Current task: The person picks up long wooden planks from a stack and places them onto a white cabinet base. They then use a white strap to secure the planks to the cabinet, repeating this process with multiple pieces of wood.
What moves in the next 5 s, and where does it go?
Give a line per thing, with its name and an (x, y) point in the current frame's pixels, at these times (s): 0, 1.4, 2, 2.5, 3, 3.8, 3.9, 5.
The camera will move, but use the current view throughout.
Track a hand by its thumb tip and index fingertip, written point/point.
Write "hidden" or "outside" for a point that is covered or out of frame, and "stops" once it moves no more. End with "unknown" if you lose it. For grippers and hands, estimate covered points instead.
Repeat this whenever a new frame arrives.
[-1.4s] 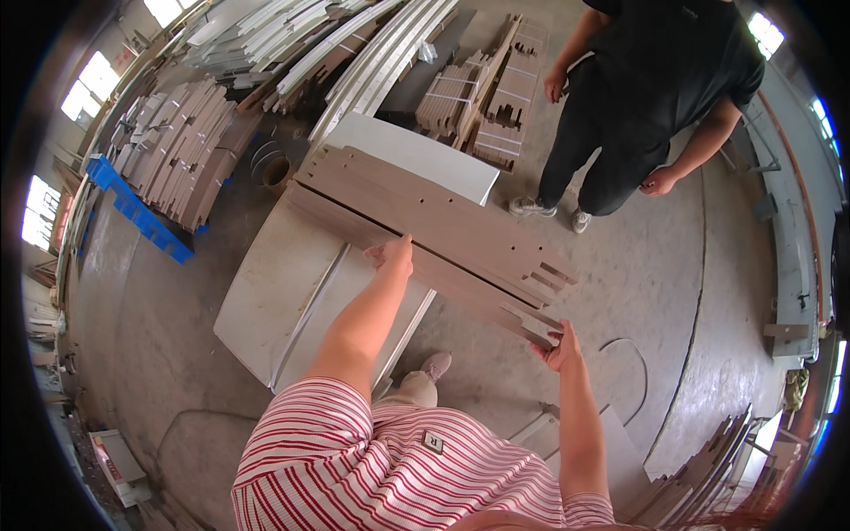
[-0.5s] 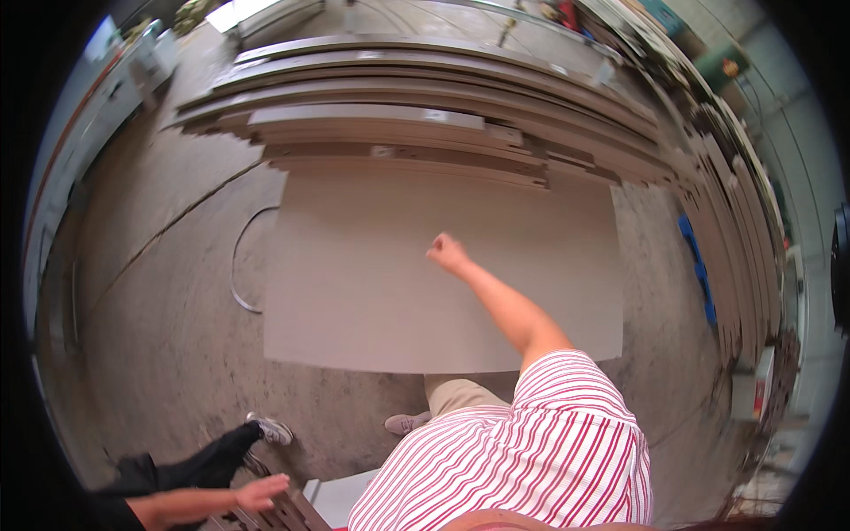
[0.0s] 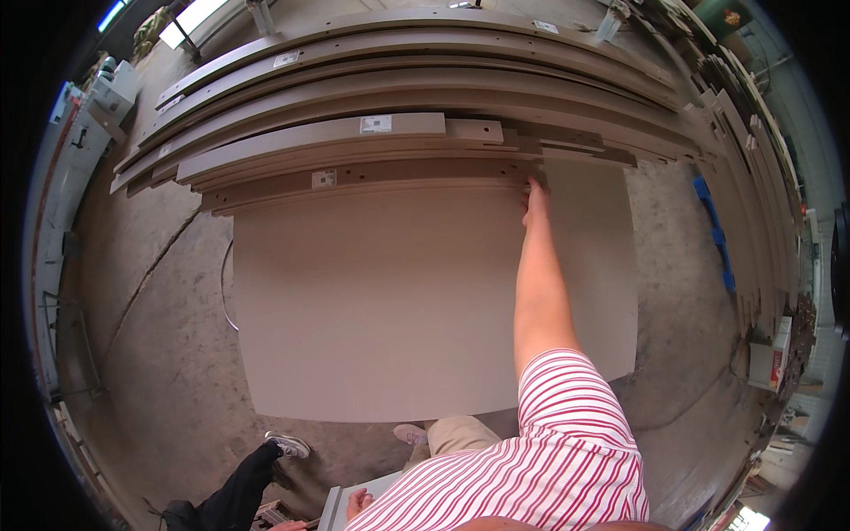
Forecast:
small bunch of drilled brown planks: (365, 179) (324, 423) outside outside outside stops
left hand: (368, 497)/(363, 491) (363, 431)/(367, 415) outside outside outside outside outside outside
right hand: (528, 177)/(536, 180) (540, 368)/(527, 346) (371, 512)/(344, 507) (362, 529)/outside outside outside outside outside

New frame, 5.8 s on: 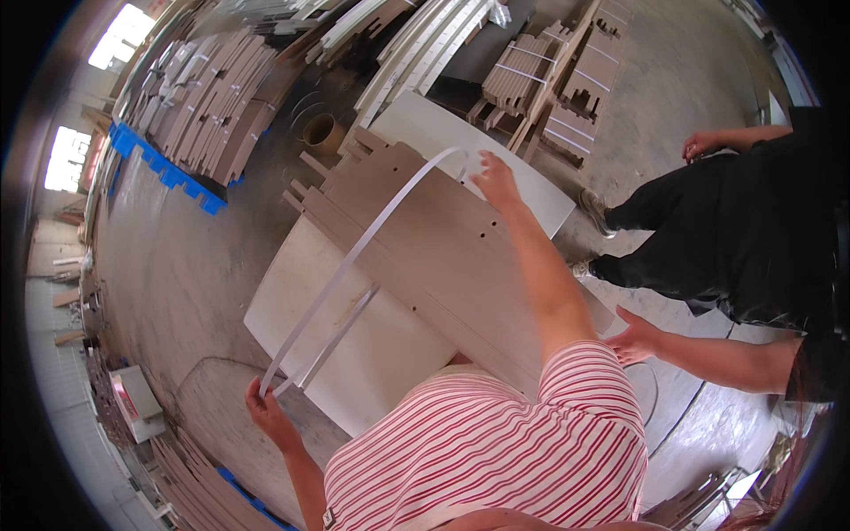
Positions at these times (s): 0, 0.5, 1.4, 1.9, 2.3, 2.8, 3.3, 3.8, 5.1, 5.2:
bundle of brown wooden planks: (442, 250) (442, 250) (442, 250) (442, 250) (442, 250) (442, 250) (461, 237) (459, 245) (415, 225) (415, 225)
small bunch of drilled brown planks: (417, 289) (417, 289) (417, 289) (417, 289) (417, 289) (417, 289) (443, 268) (427, 270) (384, 256) (384, 256)
white plastic strap: (348, 262) (427, 211) (427, 211) (427, 211) (427, 211) (427, 211) (427, 211) (409, 205) (358, 185) (358, 185)
white plastic strap: hidden hidden hidden hidden hidden hidden (316, 390) (316, 390) (305, 403) (254, 403)
left hand: (267, 395)/(258, 381) (345, 361)/(333, 345) (358, 379)/(358, 370) (350, 381)/(352, 372) (339, 383)/(340, 375) (312, 390)/(324, 381) (325, 385)/(316, 383) (515, 367)/(519, 365) (290, 399)/(288, 395) (284, 393)/(278, 388)
right hand: (475, 170)/(480, 158) outside unknown

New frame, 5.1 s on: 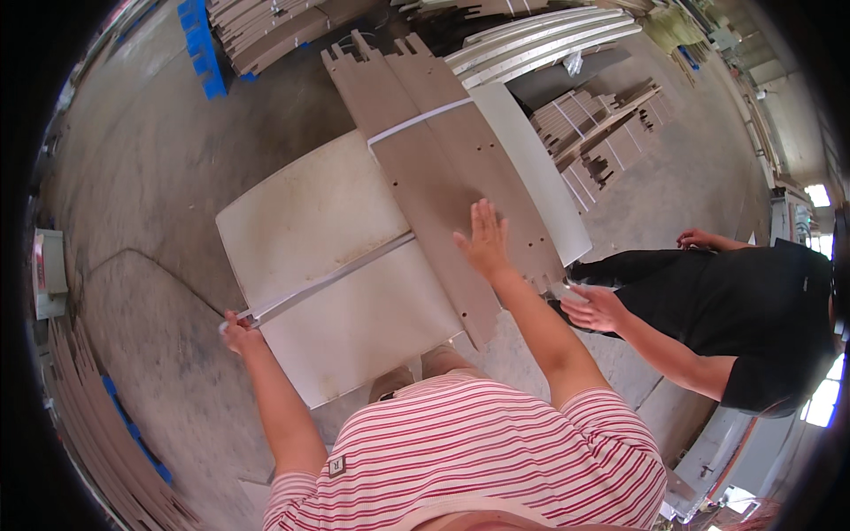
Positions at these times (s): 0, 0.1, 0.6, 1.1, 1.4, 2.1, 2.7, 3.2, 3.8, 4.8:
white plastic strap: (242, 320) (194, 289) (364, 227) (422, 212) (407, 183) (481, 176) hidden hidden hidden hidden
stack of labeled brown planks: hidden hidden hidden hidden hidden hidden outside outside outside (449, 509)
left hand: (224, 311)/(222, 306) (231, 294)/(227, 285) (213, 355)/(204, 325) (218, 337)/(214, 304) (236, 327)/(232, 296) (376, 266)/(375, 237) (520, 404)/(534, 402) (449, 432)/(457, 432) (449, 483)/(450, 475) outside
right hand: (460, 236)/(478, 205) (425, 250)/(432, 212) (524, 152)/(523, 144) (551, 158)/(547, 155) (522, 169)/(521, 170) (526, 373)/(527, 371) (464, 475)/(460, 473) outside outside (345, 524)/(338, 510)

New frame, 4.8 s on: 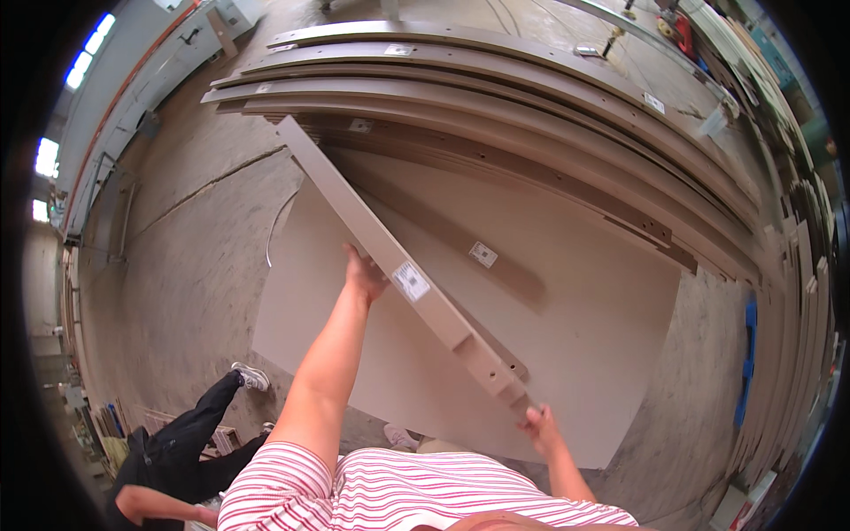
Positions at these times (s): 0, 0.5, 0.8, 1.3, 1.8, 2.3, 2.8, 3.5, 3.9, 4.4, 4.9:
stack of labeled brown planks: (405, 276) (417, 310) (383, 361) (342, 432) (335, 498) outside outside outside outside stops
left hand: (346, 242)/(378, 246) (396, 280)/(421, 279) unknown
right hand: (529, 413)/(534, 404) (544, 472)/(554, 456) (556, 476)/(566, 456) (536, 416)/(534, 389) (358, 449)/(364, 420) (295, 524)/(296, 516) (267, 514)/(262, 516) (258, 526)/outside (261, 498)/(257, 509) (257, 490)/(252, 502) (282, 498)/(275, 494)

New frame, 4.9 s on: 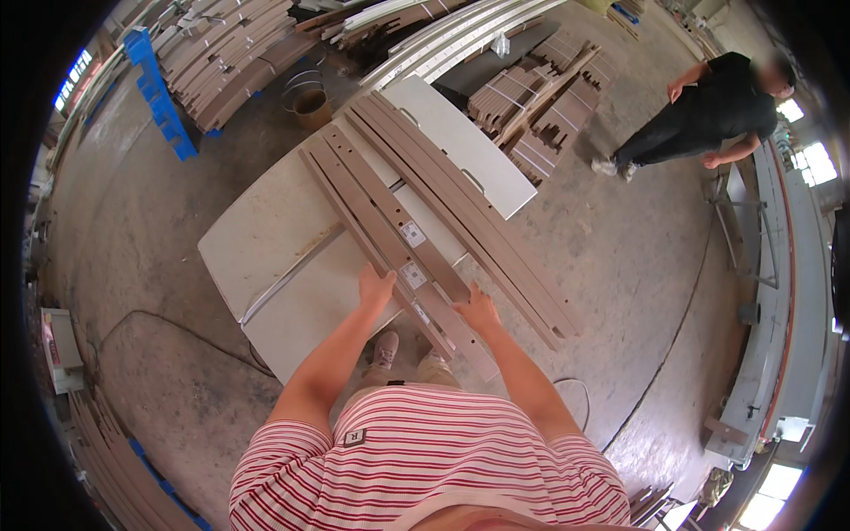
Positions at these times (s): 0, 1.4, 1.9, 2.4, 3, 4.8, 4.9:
stack of labeled brown planks: (422, 250) (418, 194) stops
thin brown plank with end holes: outside outside outside outside (471, 500) (394, 214) (394, 214)
left hand: (392, 273)/(383, 271) (392, 221)/(396, 199) (420, 371)/(427, 362) (432, 383)/(435, 375) (472, 507)/(463, 494) (344, 244)/(338, 237) (329, 245)/(322, 238)
right hand: (459, 306)/(469, 295) (459, 436)/(468, 435) (440, 517)/(441, 525) outside outside (402, 463)/(408, 458) (406, 460)/(412, 454)

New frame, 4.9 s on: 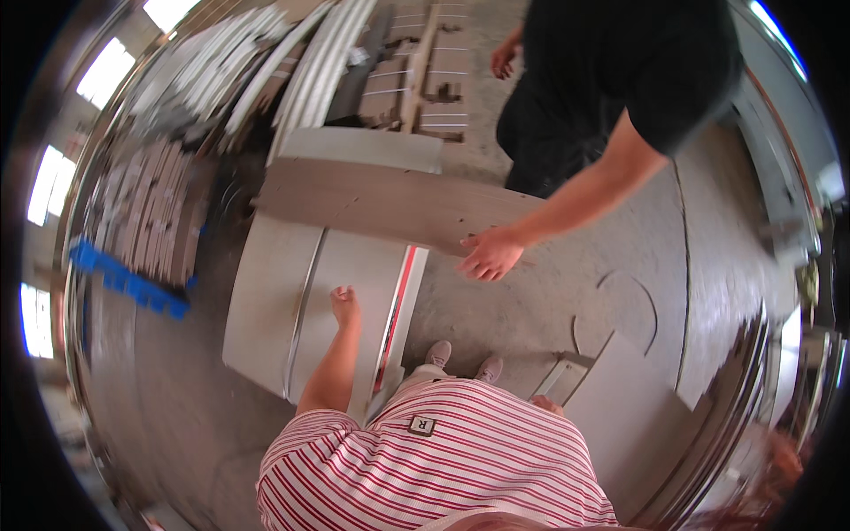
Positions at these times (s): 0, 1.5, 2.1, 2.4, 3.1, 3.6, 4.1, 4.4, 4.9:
white plastic strap: (297, 332) (285, 261) (247, 209) (242, 200) (279, 226) stops
left hand: (346, 288)/(338, 289) (251, 399)/(240, 384) (234, 365)/(226, 352) (259, 339)/(249, 333) (319, 329)/(314, 322) (326, 342)/(325, 337) (336, 348)/(335, 342) (328, 392)/(312, 399) (327, 399)/(327, 407)
right hand: (531, 410)/(533, 402) (358, 123)/(359, 123) (351, 156)/(351, 158) (301, 95)/(294, 91) unknown

